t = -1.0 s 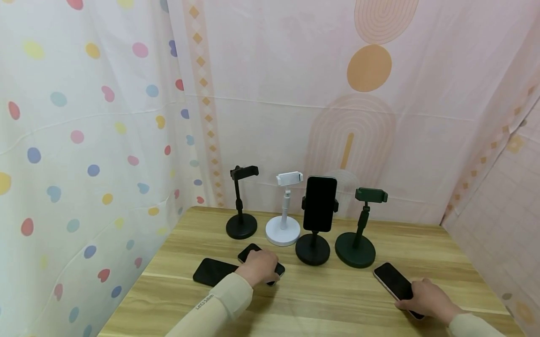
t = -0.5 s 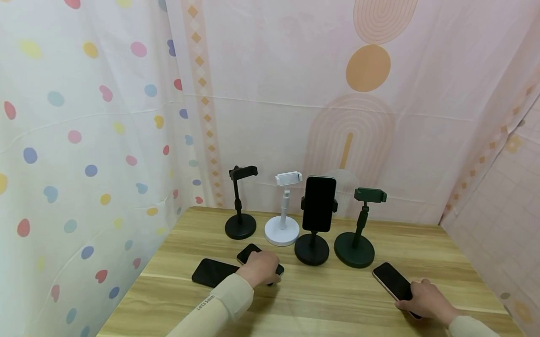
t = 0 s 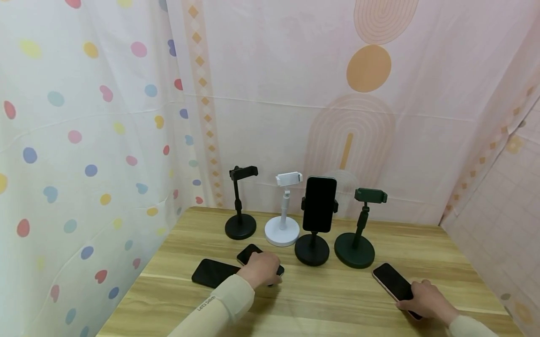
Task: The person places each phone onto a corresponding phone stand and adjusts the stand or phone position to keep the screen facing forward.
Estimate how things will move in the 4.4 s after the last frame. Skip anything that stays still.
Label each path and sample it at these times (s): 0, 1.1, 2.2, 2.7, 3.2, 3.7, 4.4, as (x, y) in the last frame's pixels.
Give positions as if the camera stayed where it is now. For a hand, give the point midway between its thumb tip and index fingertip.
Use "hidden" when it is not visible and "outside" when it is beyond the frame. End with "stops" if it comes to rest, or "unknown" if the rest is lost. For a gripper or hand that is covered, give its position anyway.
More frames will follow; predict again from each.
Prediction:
pink-edged smartphone: (397, 289) (394, 285) (389, 269) (390, 258) (390, 251) (389, 241) (386, 216)
left hand: (265, 276) (270, 279) (286, 274) (311, 266) (325, 253) (343, 227) (346, 199)
right hand: (389, 298) (383, 293) (371, 278) (370, 266) (371, 256) (370, 246) (365, 224)

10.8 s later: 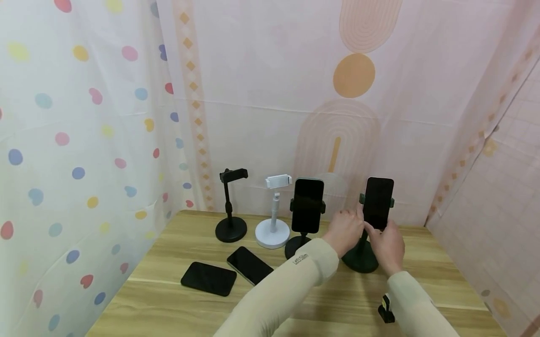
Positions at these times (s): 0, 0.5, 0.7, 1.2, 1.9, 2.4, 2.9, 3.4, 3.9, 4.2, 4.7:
left hand: (346, 215) (333, 244) (330, 254) (313, 275) (281, 283) (268, 287) (250, 287) (240, 280) (235, 272) (233, 268) (234, 261)
right hand: (359, 221) (358, 241) (356, 253) (355, 270) (342, 292) (337, 296) (331, 304) (324, 307) (323, 308) (320, 307) (316, 300)

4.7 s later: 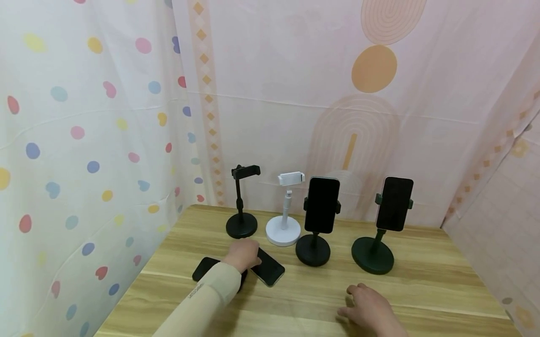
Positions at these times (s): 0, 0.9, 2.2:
left hand: (245, 258) (263, 228) unknown

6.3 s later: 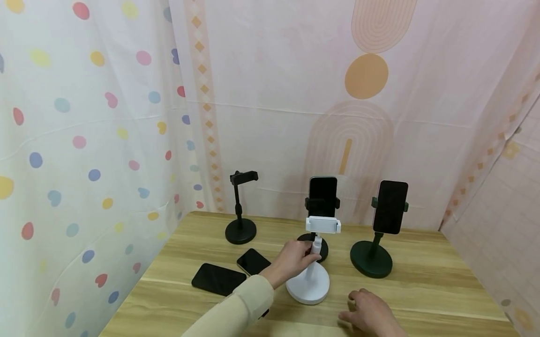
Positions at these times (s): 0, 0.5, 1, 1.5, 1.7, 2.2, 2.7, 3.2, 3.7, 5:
left hand: (304, 256) (304, 253) (304, 254) (299, 255) (292, 256) (266, 265) (246, 275) (231, 280) (222, 285) (216, 293)
right hand: (330, 306) (329, 307) (326, 309) (323, 309) (322, 309) (320, 309) (310, 309) (298, 308) (280, 294) (252, 271)

